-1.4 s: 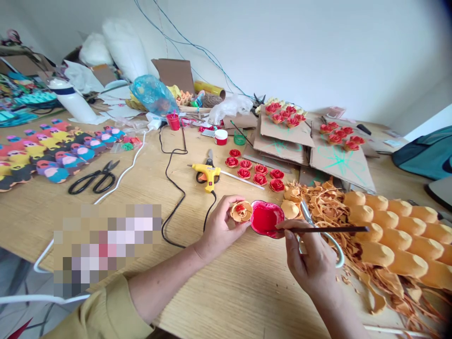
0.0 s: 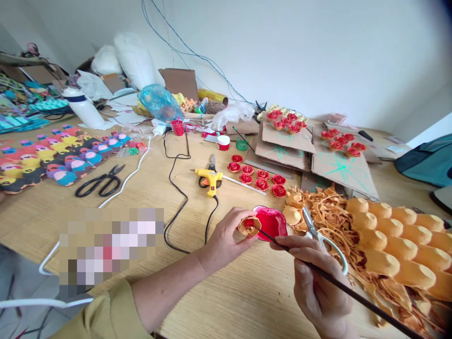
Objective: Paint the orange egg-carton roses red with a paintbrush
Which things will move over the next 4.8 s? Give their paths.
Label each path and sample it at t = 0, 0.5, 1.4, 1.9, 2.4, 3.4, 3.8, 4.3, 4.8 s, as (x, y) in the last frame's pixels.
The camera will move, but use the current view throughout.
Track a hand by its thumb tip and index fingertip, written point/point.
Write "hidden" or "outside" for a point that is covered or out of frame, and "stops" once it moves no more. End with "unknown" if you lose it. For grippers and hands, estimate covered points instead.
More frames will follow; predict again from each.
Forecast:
orange egg-carton rose: (249, 226) (249, 226) (250, 227) (251, 227) (248, 224) (243, 215) (245, 215) (248, 218) (250, 222)
long dark paintbrush: (332, 280) (319, 283) (311, 284) (315, 284) (310, 282) (313, 243) (319, 238) (351, 261) (332, 279)
left hand: (255, 233)/(257, 217) (255, 233)/(257, 217) (254, 233)/(261, 216) (252, 234)/(263, 214) (246, 231)/(259, 209) (246, 226)/(246, 207) (246, 225)/(247, 206) (250, 229)/(250, 210) (250, 232)/(256, 212)
right hand: (295, 260)/(289, 258) (286, 265)/(281, 258) (283, 270)/(277, 261) (288, 276)/(281, 266) (288, 272)/(279, 265) (284, 241)/(275, 239) (290, 241)/(280, 237) (305, 247)/(302, 244) (296, 257)/(287, 257)

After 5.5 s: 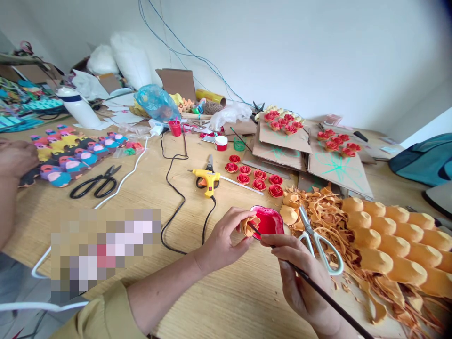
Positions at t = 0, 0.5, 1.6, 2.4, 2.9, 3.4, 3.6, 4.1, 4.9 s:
long dark paintbrush: (311, 282) (312, 283) (323, 282) (317, 283) (328, 280) (337, 281) (339, 280) (342, 280) (349, 278)
right hand: (280, 262)/(270, 258) (281, 264)/(272, 258) (285, 262)/(277, 259) (284, 264)/(276, 260) (293, 262)/(284, 259) (293, 258)/(285, 257) (296, 259)/(289, 258) (294, 257)/(293, 254) (293, 254)/(289, 249)

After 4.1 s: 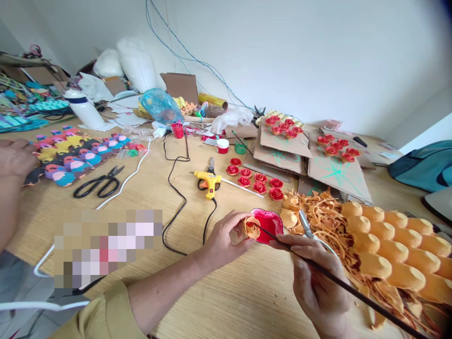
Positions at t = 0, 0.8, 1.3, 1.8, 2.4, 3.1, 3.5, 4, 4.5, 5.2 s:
long dark paintbrush: (340, 282) (347, 280) (342, 282) (331, 280) (341, 257) (307, 242) (355, 252) (348, 265) (342, 254) (347, 269)
left hand: (257, 239)/(256, 218) (258, 241)/(257, 220) (258, 244)/(258, 222) (258, 240)/(257, 220) (251, 233)/(249, 214) (250, 232)/(250, 211) (251, 234)/(249, 215) (256, 236)/(255, 217) (252, 236)/(255, 216) (252, 235)/(254, 215)
right hand: (293, 260)/(292, 256) (292, 256)/(288, 251) (288, 258)/(285, 254) (290, 259)/(285, 255) (291, 247)/(286, 244) (283, 243)/(272, 239) (304, 245)/(297, 241) (296, 246)/(291, 245) (299, 244)/(293, 240) (296, 249)/(292, 247)

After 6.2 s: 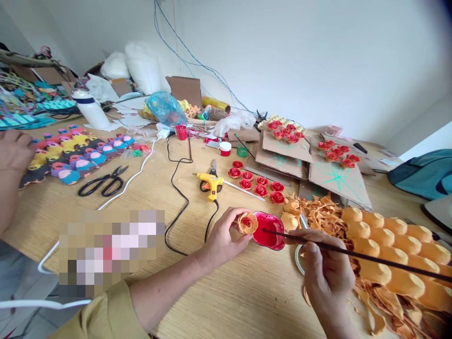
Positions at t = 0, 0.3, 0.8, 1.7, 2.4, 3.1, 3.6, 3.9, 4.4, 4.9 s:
long dark paintbrush: (355, 254) (342, 241) (317, 235) (343, 261) (350, 273) (343, 281) (327, 283) (298, 286) (296, 285) (306, 283)
left hand: (250, 235)/(250, 215) (248, 230)/(245, 212) (249, 230)/(244, 212) (256, 239)/(257, 223) (258, 240)/(258, 226) (256, 238)/(253, 219) (255, 241)/(256, 220) (257, 241)/(255, 222) (255, 238)/(252, 219) (254, 236)/(250, 217)
right hand: (308, 244)/(304, 241) (297, 237)/(296, 236) (284, 238)/(285, 242) (300, 246)/(296, 244) (299, 252)/(294, 252) (293, 259)/(291, 255) (285, 261)/(280, 256) (282, 268)/(271, 266) (280, 269)/(270, 266) (284, 271)/(277, 265)

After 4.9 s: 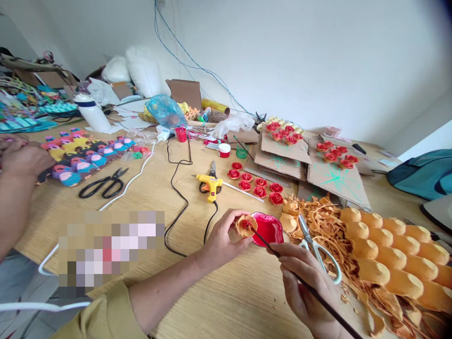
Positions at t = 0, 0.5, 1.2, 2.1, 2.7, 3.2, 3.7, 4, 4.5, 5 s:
orange egg-carton rose: (246, 226) (246, 225) (240, 218) (244, 223) (247, 228) (247, 228) (247, 229) (246, 228) (242, 221) (241, 220)
long dark paintbrush: (304, 282) (283, 284) (305, 250) (335, 280) (307, 285) (307, 285) (292, 288) (303, 288) (314, 254) (308, 250)
left hand: (253, 237)/(249, 218) (251, 237)/(249, 218) (245, 230)/(242, 209) (250, 233)/(246, 216) (252, 239)/(251, 221) (252, 237)/(251, 220) (250, 238)/(253, 222) (250, 237)/(251, 220) (248, 232)/(246, 212) (245, 231)/(245, 212)
right hand: (282, 271)/(275, 265) (279, 279)/(267, 275) (279, 249)/(268, 243) (295, 256)/(288, 254) (279, 264)/(270, 257) (280, 269)/(271, 262) (276, 269)/(264, 266) (280, 269)/(269, 264) (282, 248)/(272, 244) (280, 248)/(269, 247)

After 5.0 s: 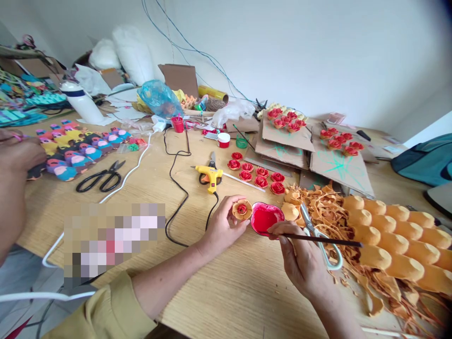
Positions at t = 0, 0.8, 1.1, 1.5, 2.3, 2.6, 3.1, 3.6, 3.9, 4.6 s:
orange egg-carton rose: (242, 210) (247, 218) (248, 218) (247, 217) (248, 220) (247, 219) (243, 212) (244, 211) (248, 216) (251, 220)
long dark paintbrush: (311, 238) (307, 274) (301, 276) (304, 276) (300, 278) (306, 274) (333, 265) (348, 263) (350, 264) (322, 272)
left hand: (246, 222)/(246, 202) (254, 228)/(251, 210) (257, 229)/(253, 212) (256, 228)/(252, 210) (255, 230)/(253, 213) (252, 227)/(253, 212) (254, 224)/(248, 203) (253, 222)/(248, 204) (255, 228)/(256, 209) (258, 233)/(258, 212)
right hand: (282, 238)/(271, 237) (279, 255)/(271, 247) (279, 252)/(267, 249) (282, 260)/(271, 255) (277, 254)/(268, 249) (280, 256)/(271, 250) (294, 244)/(290, 243) (297, 241)/(294, 239) (296, 241)/(293, 240) (286, 248)/(279, 245)

